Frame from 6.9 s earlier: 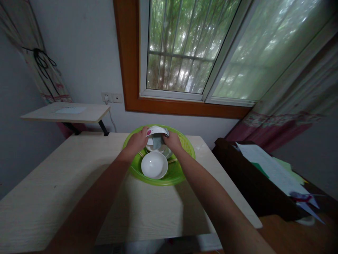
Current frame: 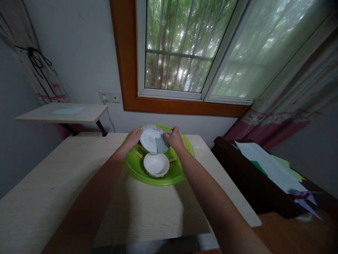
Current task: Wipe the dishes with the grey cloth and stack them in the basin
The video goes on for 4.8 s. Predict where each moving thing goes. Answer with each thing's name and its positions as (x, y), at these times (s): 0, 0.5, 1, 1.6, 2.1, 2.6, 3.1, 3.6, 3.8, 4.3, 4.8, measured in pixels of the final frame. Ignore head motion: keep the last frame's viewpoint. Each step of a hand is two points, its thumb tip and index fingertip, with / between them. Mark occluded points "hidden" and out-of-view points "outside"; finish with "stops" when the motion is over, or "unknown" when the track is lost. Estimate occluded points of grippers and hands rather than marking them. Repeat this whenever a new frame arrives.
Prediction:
grey cloth: (162, 143) (154, 139) (152, 132) (150, 141) (148, 134) (157, 140) (146, 139) (147, 135) (151, 130) (155, 141) (145, 137)
right hand: (165, 133)/(170, 130) (155, 141)/(152, 138) (151, 140)/(150, 132) (152, 141)/(153, 146) (150, 140)/(146, 133) (157, 133)/(160, 139) (150, 143)/(145, 145) (148, 141)/(145, 134) (152, 136)/(152, 129) (155, 135)/(160, 142) (147, 145)/(141, 140)

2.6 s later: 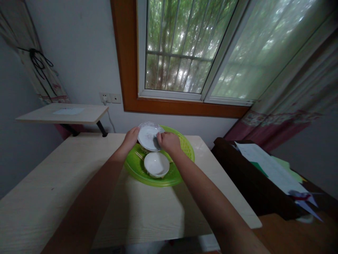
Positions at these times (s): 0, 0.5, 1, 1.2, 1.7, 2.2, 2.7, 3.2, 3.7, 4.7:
grey cloth: (157, 141) (147, 139) (147, 136) (151, 131) (155, 142) (145, 138) (154, 131) (153, 141) (145, 140) (156, 141)
right hand: (157, 134)/(160, 140) (150, 144)/(145, 146) (149, 142)/(145, 134) (152, 137)/(152, 129) (155, 136)/(160, 143) (147, 146)/(141, 140) (153, 136)/(154, 130) (153, 140)/(157, 143) (147, 147)/(140, 142) (156, 136)/(161, 141)

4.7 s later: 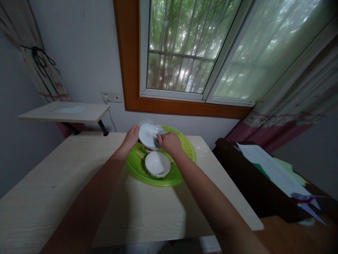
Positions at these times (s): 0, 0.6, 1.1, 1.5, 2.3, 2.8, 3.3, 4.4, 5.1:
grey cloth: (157, 140) (144, 142) (151, 131) (157, 138) (146, 139) (159, 137) (155, 151) (158, 138) (153, 150)
left hand: (139, 126)/(142, 129) (142, 128)/(145, 130) (145, 128)/(149, 130) (139, 125)/(143, 127) (145, 129)/(148, 131) (142, 127)/(146, 128) (138, 125)/(142, 128) (143, 127)/(147, 130) (139, 126)/(144, 128)
right hand: (157, 135)/(162, 140) (149, 145)/(142, 140) (151, 139)/(151, 129) (156, 135)/(160, 138) (148, 144)/(144, 136) (158, 135)/(161, 135) (153, 141)/(155, 146) (156, 136)/(158, 132) (151, 143)/(149, 147)

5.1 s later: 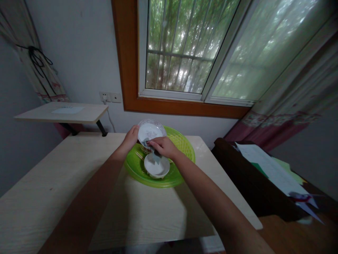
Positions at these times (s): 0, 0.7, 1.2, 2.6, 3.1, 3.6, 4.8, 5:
grey cloth: (152, 150) (152, 139) (156, 150) (154, 141) (148, 148) (146, 151) (142, 147) (141, 146)
right hand: (151, 143)/(148, 147) (152, 138)/(153, 129) (156, 136)/(161, 141) (157, 135)/(159, 137) (152, 144)/(153, 146) (147, 148)/(141, 140) (149, 146)/(147, 147) (147, 147)/(142, 142)

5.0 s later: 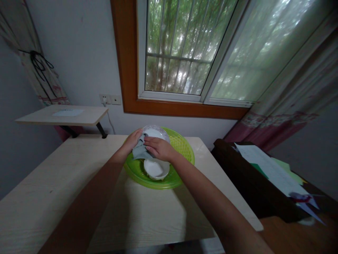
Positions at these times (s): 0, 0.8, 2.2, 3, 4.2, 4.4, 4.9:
grey cloth: (141, 148) (157, 139) (159, 139) (148, 150) (150, 145) (149, 151) (146, 144)
white plate with patterned rim: (155, 140) (151, 138) (151, 137) (151, 136) (149, 136) (150, 136) (155, 141)
right hand: (147, 148)/(142, 144) (161, 136)/(164, 137) (163, 140)/(160, 139) (150, 150)/(142, 147) (156, 144)/(157, 143) (152, 149)/(151, 148) (150, 146)/(144, 140)

